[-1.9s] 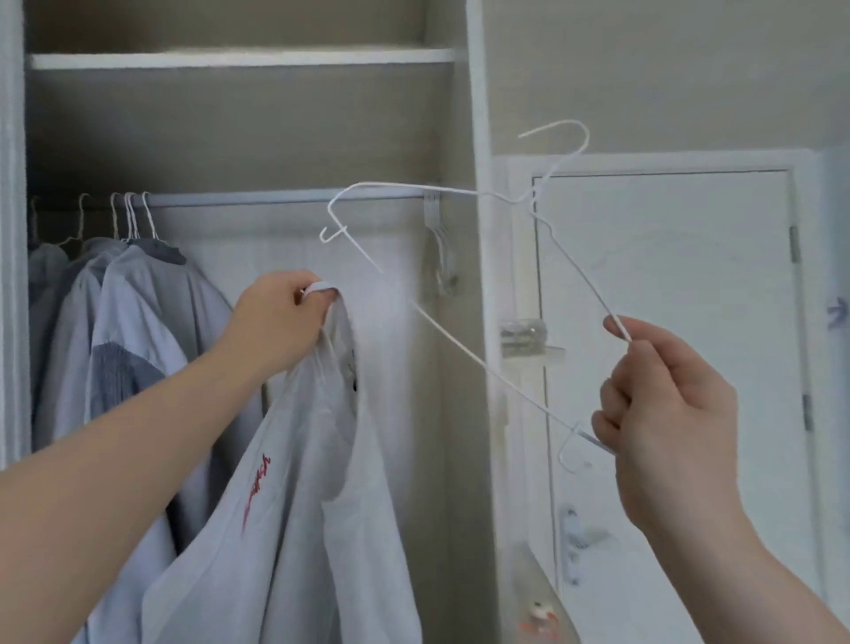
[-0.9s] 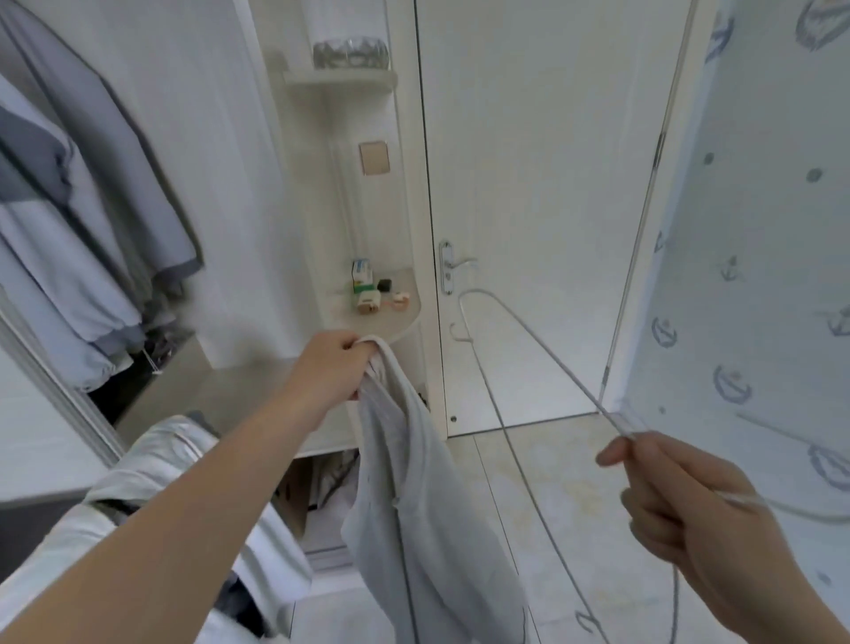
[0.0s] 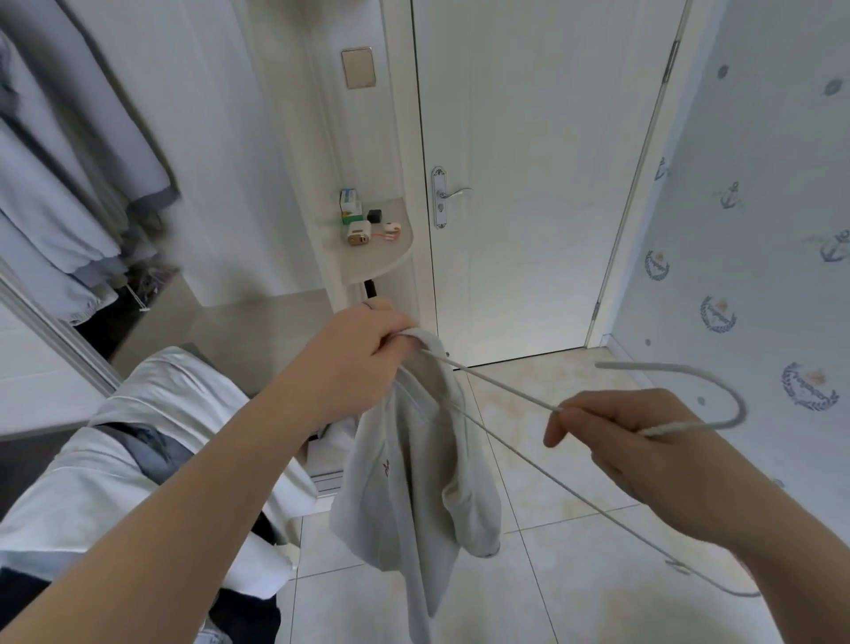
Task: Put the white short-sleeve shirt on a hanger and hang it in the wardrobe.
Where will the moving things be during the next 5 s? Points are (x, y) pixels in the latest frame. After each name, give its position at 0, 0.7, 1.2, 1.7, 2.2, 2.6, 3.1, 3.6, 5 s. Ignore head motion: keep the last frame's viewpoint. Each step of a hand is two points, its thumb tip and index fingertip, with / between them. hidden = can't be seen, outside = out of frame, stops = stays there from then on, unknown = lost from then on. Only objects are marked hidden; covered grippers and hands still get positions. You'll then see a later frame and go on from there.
white short-sleeve shirt with red lettering: (414, 478) (410, 515) (430, 532) (423, 552) (417, 567) (412, 564) (416, 556) (422, 553) (448, 557)
white wire hanger: (558, 438) (489, 455) (453, 411) (417, 405) (410, 436) (387, 454) (347, 460) (339, 461) (452, 459)
left hand: (412, 331)/(414, 364) (426, 395)/(425, 398) (419, 401)/(419, 416) (390, 417)/(392, 438) (384, 450)/(383, 481) (353, 474)/(357, 485) (324, 487)/(344, 484) (325, 489)/(345, 489) (378, 463)/(377, 474)
right hand: (565, 411)/(545, 439) (504, 414)/(478, 447) (545, 412)/(535, 398) (444, 503)/(447, 497) (446, 561)/(444, 519) (505, 534)/(512, 532) (513, 476)/(530, 480) (522, 474)/(537, 476) (463, 454)/(464, 475)

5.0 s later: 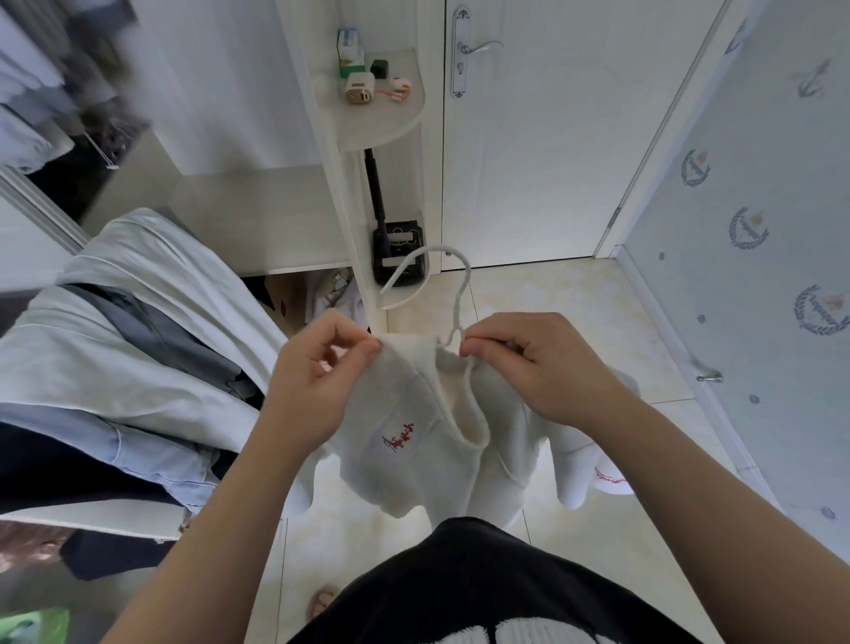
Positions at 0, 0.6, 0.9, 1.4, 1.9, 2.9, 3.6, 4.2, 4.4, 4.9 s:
white short-sleeve shirt with red lettering: (445, 438) (439, 448) (442, 428) (449, 451) (442, 443) (417, 410) (382, 297) outside outside outside
white wire hanger: (458, 343) (496, 341) (525, 333) (485, 348) (466, 331) (384, 278) (297, 42) outside outside outside
left hand: (374, 340)/(373, 351) (321, 357)/(313, 324) (266, 339)/(280, 341) (352, 369)/(351, 381) (349, 353)/(349, 362) (277, 324)/(287, 331) (169, 107)/(190, 101) outside outside outside
right hand: (471, 339)/(469, 360) (489, 340)/(508, 368) (516, 323)/(532, 360) (479, 341)/(485, 369) (479, 341)/(478, 343) (545, 353)/(556, 301) (436, 74)/(447, 108) outside outside outside

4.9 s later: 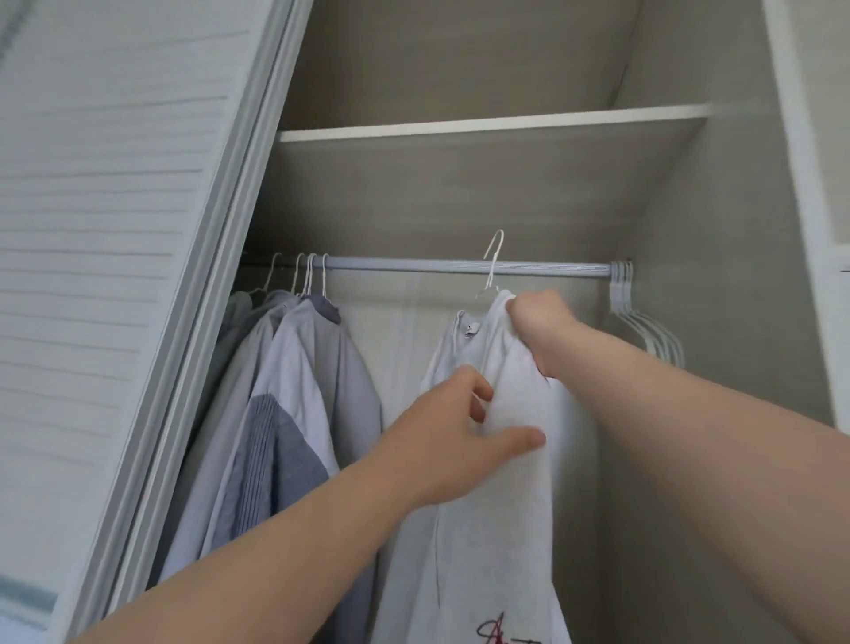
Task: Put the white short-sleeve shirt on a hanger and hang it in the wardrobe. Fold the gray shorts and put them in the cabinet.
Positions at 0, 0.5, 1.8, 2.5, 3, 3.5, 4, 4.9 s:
white short-sleeve shirt with red lettering: (485, 511) (437, 449) (307, 459) (323, 448) hidden hidden hidden hidden
white wire hanger: (490, 291) (443, 292) (337, 311) (344, 311) hidden hidden hidden hidden
left hand: (546, 432)/(498, 403) (423, 404)/(419, 396) (263, 414)/(273, 404) (83, 456)/(79, 366) unknown
right hand: (514, 304)/(503, 307) (460, 306)/(458, 308) (319, 335)/(323, 337) (178, 380)/(203, 306) unknown

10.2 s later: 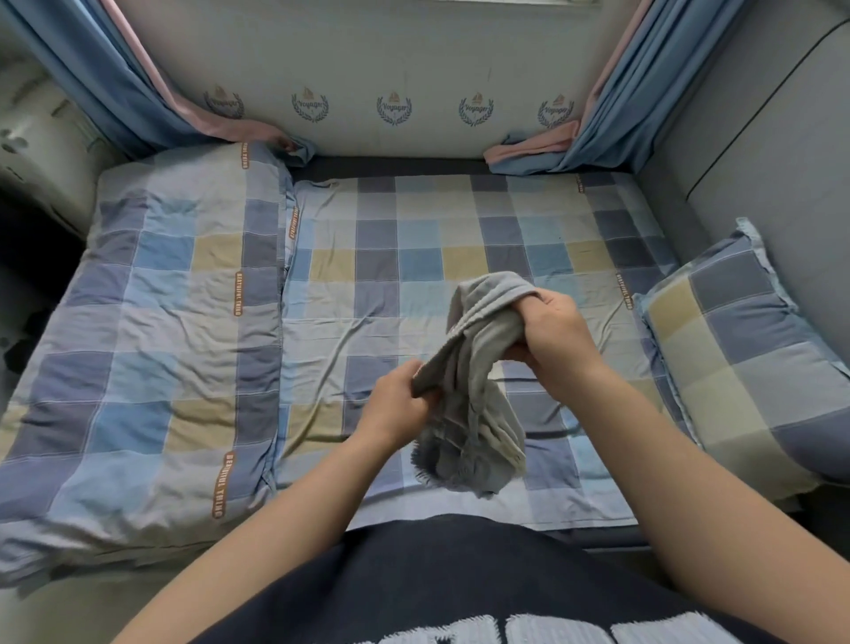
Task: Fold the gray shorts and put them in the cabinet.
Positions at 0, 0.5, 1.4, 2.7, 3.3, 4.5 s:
gray drawstring shorts: (471, 385) (454, 422) (426, 426) (425, 436) (424, 432) (405, 41)
left hand: (433, 393)/(434, 388) (406, 364)/(412, 367) (275, 426)/(291, 424) (263, 452)/(276, 435) (296, 406)/(297, 406) outside
right hand: (512, 297)/(486, 306) (520, 413)/(540, 392) (572, 381)/(558, 376) (583, 392)/(560, 376) (553, 366)/(547, 356) outside

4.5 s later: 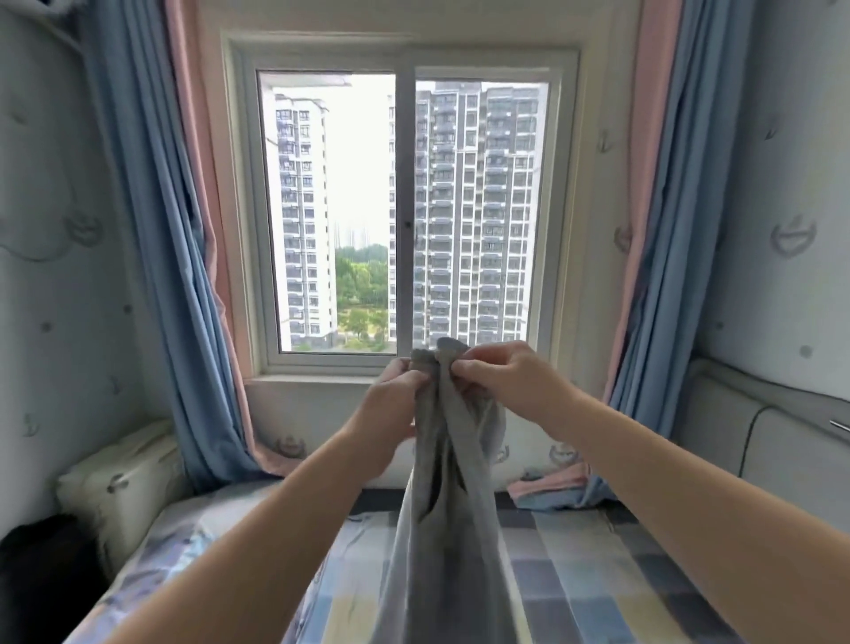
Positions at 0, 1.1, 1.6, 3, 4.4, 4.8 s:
gray drawstring shorts: (449, 518) outside (546, 620) outside outside hidden
left hand: (425, 379)/(436, 372) (429, 559)/(444, 557) (479, 610)/(497, 588) outside outside unknown
right hand: (455, 367)/(449, 375) (527, 575)/(521, 556) (585, 618)/(578, 594) outside outside unknown

